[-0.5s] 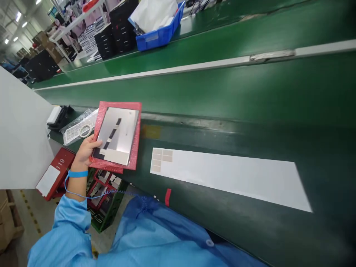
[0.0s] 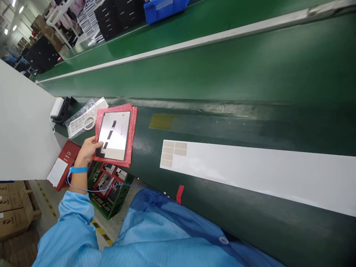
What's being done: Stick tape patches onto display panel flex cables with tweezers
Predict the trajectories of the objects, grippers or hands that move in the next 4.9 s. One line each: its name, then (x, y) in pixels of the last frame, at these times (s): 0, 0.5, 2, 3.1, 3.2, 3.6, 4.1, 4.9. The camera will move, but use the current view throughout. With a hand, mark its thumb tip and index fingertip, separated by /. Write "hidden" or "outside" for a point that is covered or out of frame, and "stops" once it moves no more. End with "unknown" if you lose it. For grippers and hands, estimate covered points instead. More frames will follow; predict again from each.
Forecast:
black tweezers: hidden hidden hidden hidden outside (191, 106) stops
left hand: (106, 141)/(104, 140) (166, 84)/(158, 73) unknown

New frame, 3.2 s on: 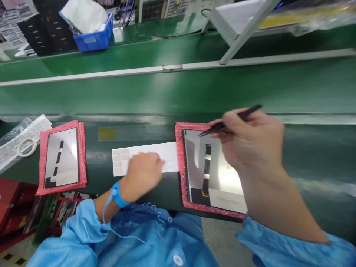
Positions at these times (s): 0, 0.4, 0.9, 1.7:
black tweezers: (231, 121) (126, 125) stops
left hand: (160, 160)/(157, 167) (110, 140)/(115, 136) stops
right hand: (221, 113)/(229, 118) (117, 123)/(126, 124) stops

